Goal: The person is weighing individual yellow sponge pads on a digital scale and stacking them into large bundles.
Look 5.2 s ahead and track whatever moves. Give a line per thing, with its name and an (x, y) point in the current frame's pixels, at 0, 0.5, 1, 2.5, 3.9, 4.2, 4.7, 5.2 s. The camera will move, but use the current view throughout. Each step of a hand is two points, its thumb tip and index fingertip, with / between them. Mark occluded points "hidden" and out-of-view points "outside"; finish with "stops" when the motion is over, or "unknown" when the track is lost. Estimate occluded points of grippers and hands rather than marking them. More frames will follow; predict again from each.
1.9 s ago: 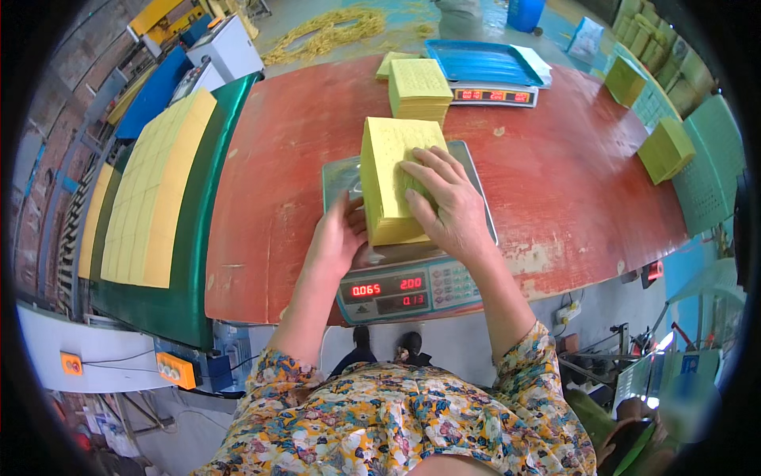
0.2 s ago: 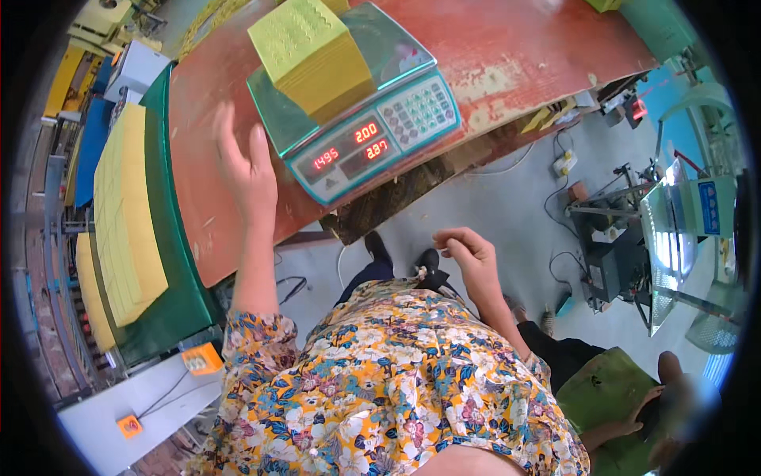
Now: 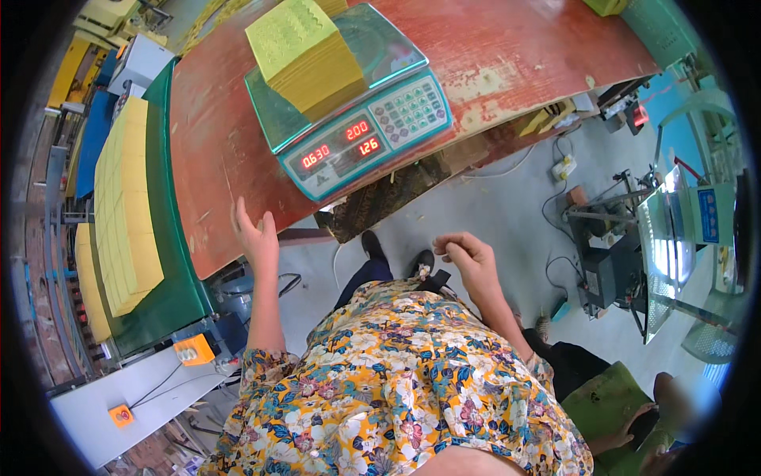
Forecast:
thick stack of yellow embossed sheets: (333, 6) (333, 6) (333, 6) (262, 52) (246, 101) (249, 81) (252, 84) (253, 100)
left hand: (265, 209)/(240, 194) (257, 205)/(234, 189) (222, 154)/(213, 144) (253, 4)/outside (259, 89)/(258, 55) (238, 104)/(231, 69) (246, 106)/(240, 83) (244, 101)/(241, 83)
right hand: (449, 247)/(439, 243) (416, 231)/(408, 228) (370, 166)/(353, 158) outside (309, 136)/(303, 139) (325, 149)/(318, 152) (291, 160)/(287, 166) (253, 77)/(257, 80)

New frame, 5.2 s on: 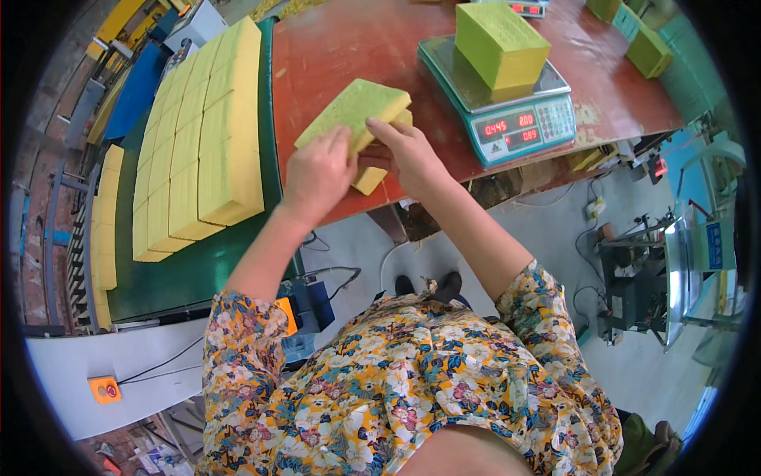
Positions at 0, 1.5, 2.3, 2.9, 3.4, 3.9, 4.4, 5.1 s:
thick stack of yellow embossed sheets: (371, 167) (371, 167) (347, 279) (375, 303) (365, 357) (370, 356) (381, 374) (536, 63)
thin pad of yellow embossed sheets: (354, 114) (578, 152) (601, 153) stops
left hand: (351, 159)/(346, 131) (529, 149)/(506, 114) (310, 261)/(294, 254) (313, 350)/(285, 335) (324, 393)/(342, 352) (338, 374)/(342, 348) (336, 398)/(339, 363) (508, 22)/(470, 32)
right hand: (376, 129)/(368, 130) (604, 141)/(600, 127) (623, 158)/(618, 145) (396, 281)/(392, 250) (406, 345)/(401, 323) (422, 336)/(425, 328) (435, 351)/(422, 331) (571, 77)/(549, 102)

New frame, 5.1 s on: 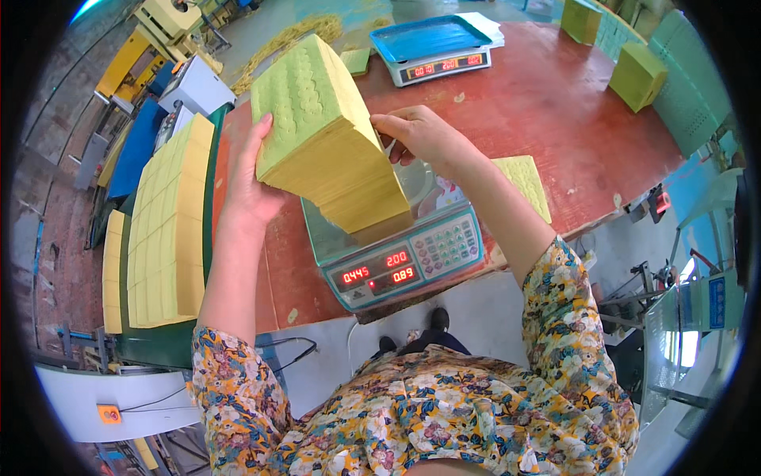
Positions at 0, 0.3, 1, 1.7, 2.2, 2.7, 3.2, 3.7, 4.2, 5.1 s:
thick stack of yellow embossed sheets: (315, 121) (314, 126) (316, 131) (313, 138) stops
left hand: (261, 115)/(288, 112) (259, 120)/(288, 120) (245, 142)/(273, 135) (285, 145)/(300, 144) (248, 252)/(286, 233) (253, 296)/(278, 293) (257, 224)/(249, 198) (298, 155)/(290, 119) (298, 146)/(296, 116) (312, 133)/(293, 111)
right hand: (373, 118)/(372, 142) (370, 124)/(369, 147) (381, 137)/(379, 136) (376, 107)/(367, 100) (487, 252)/(470, 237) (446, 318)/(430, 308) (421, 300)/(405, 297) (430, 274)/(416, 275) (418, 186)/(405, 185) (341, 120)/(327, 109)

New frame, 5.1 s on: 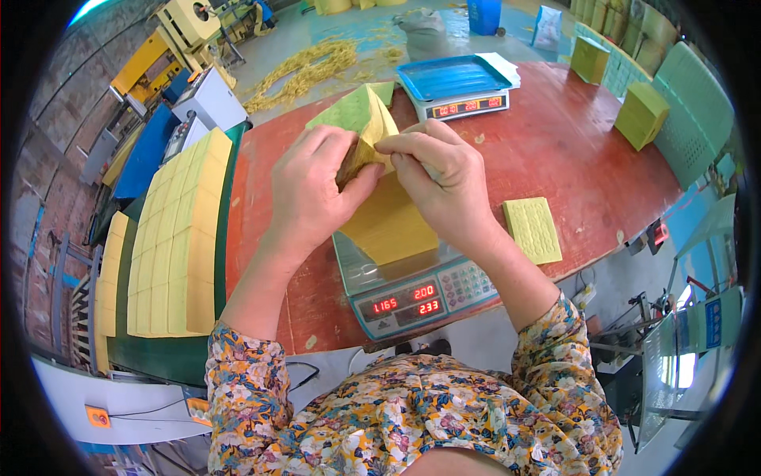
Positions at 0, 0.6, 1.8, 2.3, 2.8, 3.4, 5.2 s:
thin pad of yellow embossed sheets: (354, 129) (490, 122) (497, 393) (499, 400) (477, 392) (465, 348) (476, 160)
left hand: (370, 169)/(355, 145) (518, 272)/(529, 237) (483, 419)/(474, 411) (503, 427)/(491, 418) (456, 398)/(460, 397) (415, 360)/(425, 351) (388, 305)/(392, 296)
right hand: (402, 161)/(390, 149) (577, 194)/(576, 152) (507, 399)/(499, 388) (494, 404)/(483, 398) (494, 409)/(485, 397) (474, 375)/(472, 349) (492, 172)/(493, 170)

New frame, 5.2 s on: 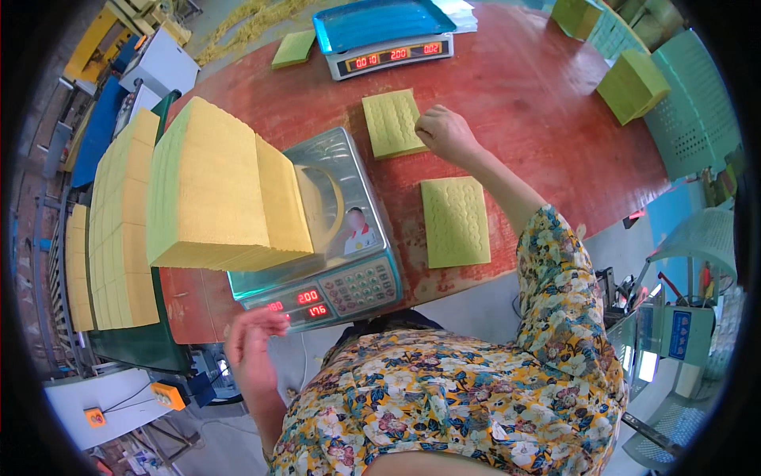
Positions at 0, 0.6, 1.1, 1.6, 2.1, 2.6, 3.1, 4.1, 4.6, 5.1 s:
thick stack of yellow embossed sheets: (283, 208) (283, 208) (283, 208) (283, 208) (283, 208) (283, 208) (283, 208) (283, 208) (283, 208) (279, 233)
thick stack of yellow embossed sheets: (208, 190) (208, 190) (208, 190) (208, 190) (208, 190) (208, 190) (208, 190) (208, 190) (208, 190) (207, 216)
a few yellow embossed sheets: hidden hidden (402, 141) (425, 230) (181, 144) (215, 139) (219, 142) (213, 137) (210, 134) (179, 190)
left hand: (255, 324)/(266, 310) (291, 318)/(302, 305) (348, 242)/(390, 248) (365, 249)/(394, 230) (118, 184)/(135, 188) (157, 166)/(162, 182) (163, 172)/(168, 179) (158, 227)/(172, 218) (148, 183)/(179, 175) (167, 171)/(196, 163)
right hand: (418, 136)/(420, 133) (416, 141)/(419, 141) (440, 150)/(445, 147) (504, 281)/(517, 237) (174, 160)/(186, 115) (203, 143)/(216, 100) (215, 141)/(213, 103) (384, 264)/(376, 244) (354, 206)/(348, 187) (285, 252)/(296, 215)

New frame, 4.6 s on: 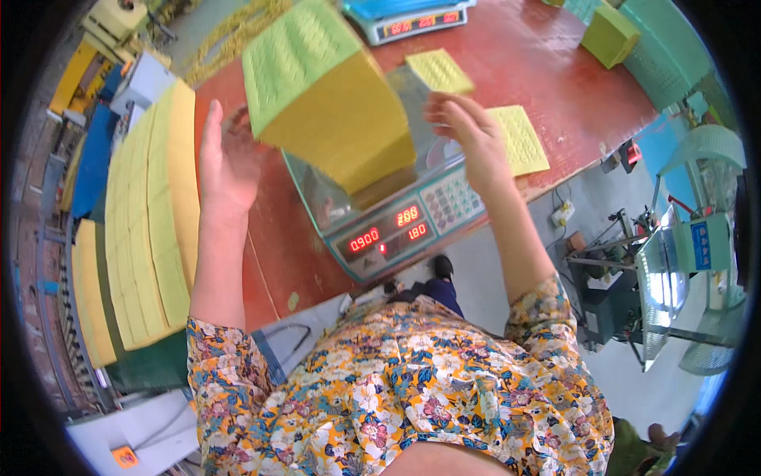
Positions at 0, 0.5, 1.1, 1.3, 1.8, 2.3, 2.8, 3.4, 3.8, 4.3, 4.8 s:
thick stack of yellow embossed sheets: (375, 161) (361, 159) (397, 184) (471, 158) (588, 92) (616, 69) (605, 66) (606, 60) (618, 56) (603, 62) (603, 62)
thick stack of yellow embossed sheets: (315, 83) (303, 118) (333, 133) (422, 105) (581, 54) (626, 46) (614, 40) (614, 36) (629, 34) (617, 41) (617, 41)
a few yellow embossed sheets: (297, 54) (262, 101) (280, 109) (362, 81) (563, 41) (617, 43) (599, 33) (600, 26) hidden hidden hidden
left hand: (215, 104)/(249, 102) (249, 82)/(273, 86) (277, 85)/(310, 95) (362, 51)/(385, 64) (569, 31)/(561, 41) (602, 47)/(612, 24) (591, 44)/(608, 25) (587, 34)/(603, 16) (611, 66)/(618, 45) (390, 269)/(360, 244) (204, 352)/(193, 348)
right hand: (449, 108)/(434, 100) (382, 163)/(383, 133) (414, 202)/(393, 202) (488, 171)/(464, 166) (591, 81)/(578, 87) (605, 97)/(606, 96) (581, 79)/(581, 67) (579, 68)/(580, 58) (579, 85)/(577, 81) (560, 110)/(551, 100) (340, 351)/(330, 357)

